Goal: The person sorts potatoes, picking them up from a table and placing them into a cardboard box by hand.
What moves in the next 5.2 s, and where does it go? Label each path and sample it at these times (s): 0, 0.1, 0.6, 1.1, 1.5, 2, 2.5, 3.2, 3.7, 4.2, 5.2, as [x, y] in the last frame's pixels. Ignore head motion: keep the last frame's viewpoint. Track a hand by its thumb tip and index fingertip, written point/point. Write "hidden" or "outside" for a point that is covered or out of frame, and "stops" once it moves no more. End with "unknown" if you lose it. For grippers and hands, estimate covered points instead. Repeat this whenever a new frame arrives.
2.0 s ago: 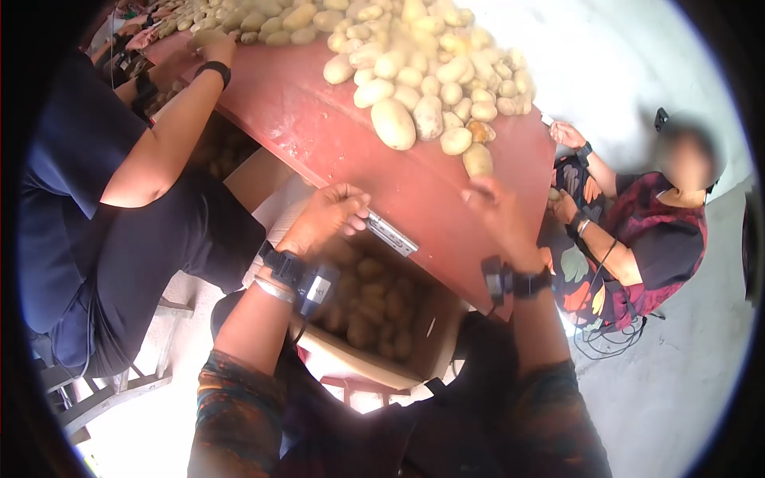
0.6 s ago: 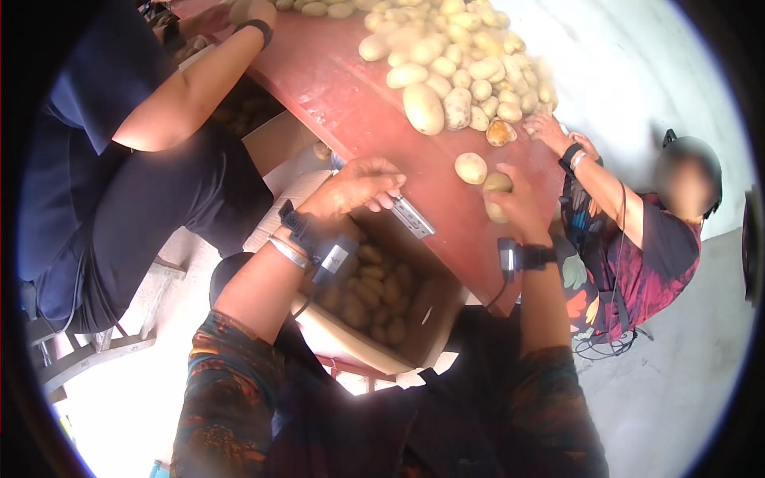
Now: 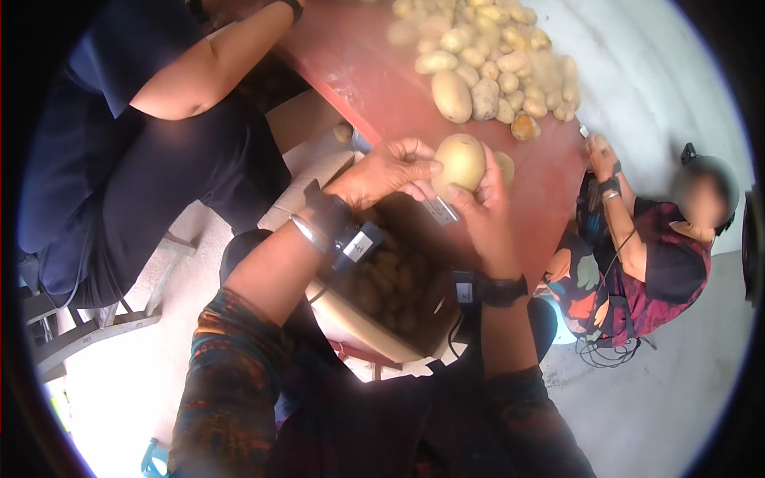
oblong yellow potato: [459, 164] [461, 173] [419, 282] hidden hidden hidden hidden hidden hidden hidden hidden
round pale potato: [504, 168] [504, 168] [504, 168] [495, 165] [494, 158] [468, 172] [436, 210] hidden hidden hidden hidden
large oval potato: [451, 96] [451, 96] [451, 96] [451, 96] [451, 96] [451, 96] [451, 96] [451, 96] [451, 96] [451, 96] [448, 158]
left hand: [440, 161]/[439, 159] [436, 161]/[437, 167] [420, 134]/[424, 142] [423, 139]/[428, 145] [426, 138]/[429, 143] [432, 148]/[433, 153] [435, 167]/[431, 171] [423, 158]/[421, 162] [406, 140]/[410, 142] [413, 139]/[416, 142] [422, 134]/[427, 139]
right hand: [452, 183]/[469, 142] [462, 181]/[471, 148] [427, 283]/[418, 261] [493, 179]/[495, 170] [488, 163]/[497, 139] [491, 167]/[467, 150] [443, 205]/[434, 188] [442, 253]/[445, 238] [458, 221]/[450, 199] [465, 104]/[477, 92] [462, 156]/[445, 125]

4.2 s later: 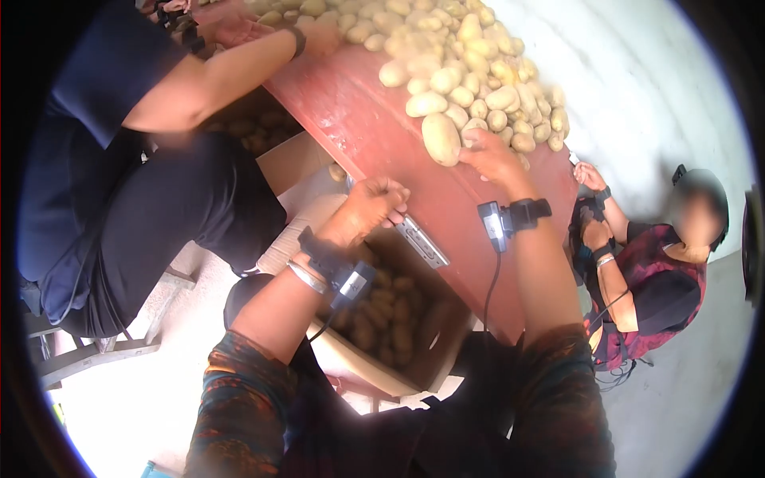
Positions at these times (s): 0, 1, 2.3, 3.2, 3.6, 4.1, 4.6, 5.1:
large oval potato: [441, 139] [440, 203] [426, 246] hidden hidden hidden hidden hidden
plump oval potato: [426, 104] [426, 104] [426, 104] [426, 104] [426, 104] [426, 104] [429, 120] [468, 185]
small yellow potato: hidden [454, 120] [454, 120] [454, 120] [454, 120] [452, 119] [454, 140] [502, 170]
left hand: [403, 190]/[406, 192] [411, 189]/[417, 190] [417, 209]/[416, 221] [405, 199]/[402, 201] [407, 198]/[407, 202] [410, 204]/[409, 207] [411, 198]/[411, 202] [423, 207]/[422, 209]
right hand: [455, 150]/[467, 135] [450, 210]/[434, 176] [419, 266]/[426, 226] [412, 319]/[415, 294] [478, 182]/[483, 158] [451, 120]/[459, 107] [461, 151]/[461, 126] [502, 175]/[510, 151]

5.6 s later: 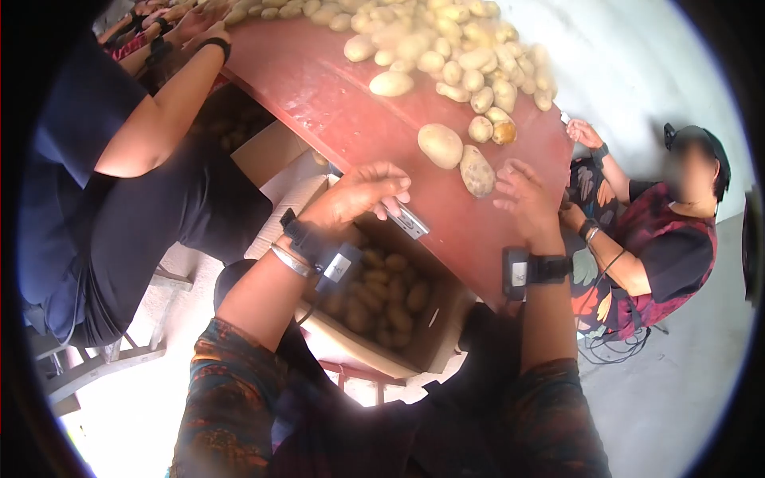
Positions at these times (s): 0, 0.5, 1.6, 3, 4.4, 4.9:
grey spotted potato: [477, 171] [477, 170] [429, 199] [410, 279] hidden hidden
left hand: [405, 178]/[407, 181] [408, 182]/[415, 189] [411, 191]/[421, 170] [395, 182]/[404, 182] [387, 169]/[397, 169] [373, 148]/[387, 150]
right hand: [507, 165]/[505, 156] [470, 183]/[485, 156] [447, 207]/[445, 170] [421, 285]/[409, 258] [421, 248]/[415, 226] [450, 100]/[455, 87]

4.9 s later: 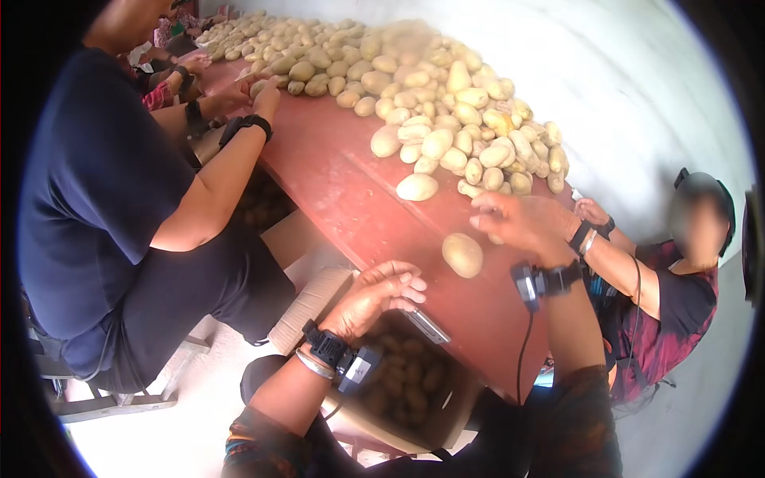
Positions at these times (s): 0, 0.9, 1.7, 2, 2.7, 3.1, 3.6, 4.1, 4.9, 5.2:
round pinkish potato: [385, 141] [385, 141] [385, 141] [385, 141] [394, 246] [387, 242] [415, 256] hidden hidden hidden
pale egg-shaped potato: hidden [426, 166] [405, 170] [406, 197] stops
left hand: [406, 272]/[417, 269] [394, 258]/[404, 254] [385, 246]/[397, 241] [388, 250]/[399, 248] [395, 256]/[404, 255] [385, 249]/[389, 256] [350, 246]/[356, 256] [357, 243]/[365, 258] [371, 257]/[373, 269] [372, 257]/[375, 269]
right hand: [476, 223]/[480, 205] [434, 162]/[427, 138] [387, 150]/[400, 142] [398, 178]/[415, 156] [439, 173]/[442, 181] [383, 243]/[378, 229] [389, 279]/[388, 239] [391, 370]/[388, 356] [466, 218]/[476, 198] [465, 218]/[469, 195]

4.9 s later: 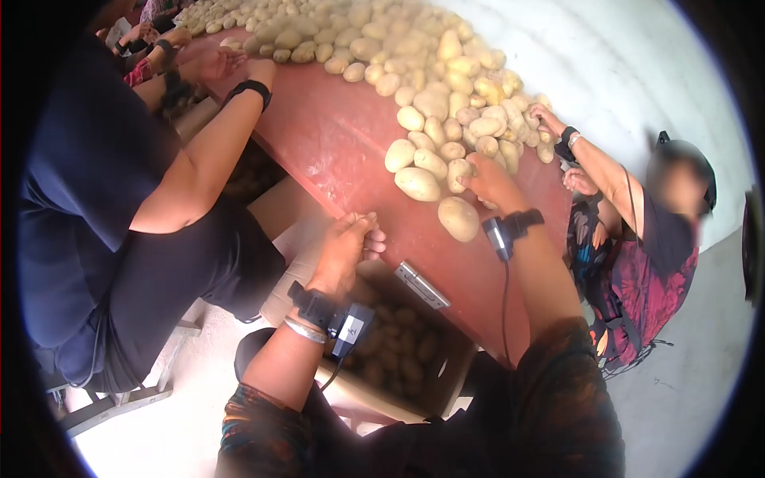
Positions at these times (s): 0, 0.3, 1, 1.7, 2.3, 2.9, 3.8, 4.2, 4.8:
plump oval potato: [458, 219] [458, 219] [458, 219] [458, 219] [458, 219] [456, 201] hidden hidden hidden
long pale potato: [417, 183] [417, 183] [417, 183] [417, 183] [417, 183] [417, 183] [417, 183] [414, 175] [417, 221]
tapered yellow potato: [459, 174] [462, 176] [397, 245] [387, 253] hidden hidden hidden hidden hidden
slim yellow potato: [430, 164] [430, 164] [430, 164] [430, 164] [430, 164] [430, 164] [430, 164] [424, 152] [432, 189]
left hand: [372, 211]/[375, 225] [374, 211]/[376, 224] [381, 211]/[402, 221] [369, 205]/[410, 211] [349, 194]/[357, 200] [348, 194]/[357, 203] [350, 193]/[361, 202] [362, 196]/[366, 203] [376, 191]/[407, 211]
right hand: [462, 176]/[471, 158] [460, 178]/[462, 157] [458, 210]/[460, 183] [407, 268]/[404, 223] [376, 307]/[375, 272] [454, 212]/[457, 181] [404, 270]/[406, 255] [416, 185]/[413, 158] [413, 227]/[415, 203]

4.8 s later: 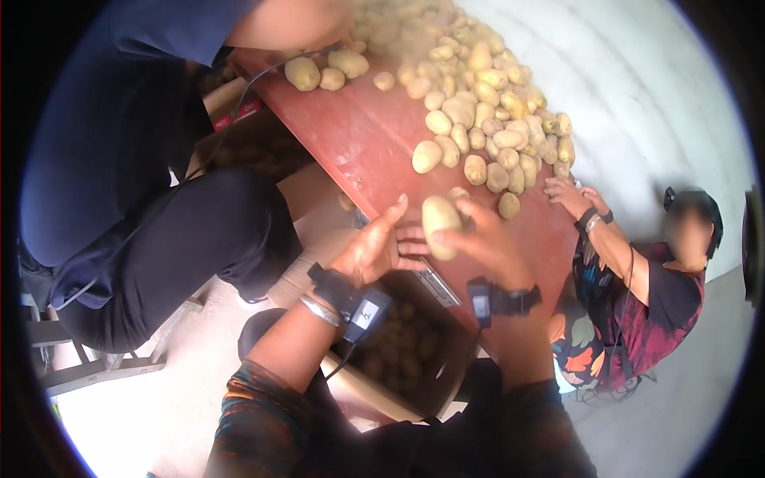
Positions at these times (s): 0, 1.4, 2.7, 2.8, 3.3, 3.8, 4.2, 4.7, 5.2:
long pale potato: [441, 226] [395, 217] hidden hidden hidden hidden hidden hidden hidden
slim yellow potato: [460, 197] [418, 327] hidden hidden hidden hidden hidden hidden hidden
pale egg-shaped potato: [427, 157] [427, 157] [427, 157] [427, 157] [427, 157] [427, 157] [427, 157] [460, 209] [460, 196]
small oval yellow potato: [439, 122] [439, 122] [439, 122] [439, 122] [439, 122] [431, 118] [433, 131] [455, 175] [460, 170]
left hand: [405, 192]/[430, 215] [383, 191]/[401, 203] [425, 241]/[418, 242] [425, 241]/[419, 243] [427, 240]/[423, 242] [425, 232]/[423, 235] stops
right hand: [439, 232]/[441, 208] [410, 339]/[418, 313] [410, 341]/[415, 315] [431, 320]/[434, 298] [449, 145]/[460, 129] [427, 127]/[430, 108] [422, 145]/[428, 124] [439, 192]/[449, 172] [503, 142]/[517, 124]

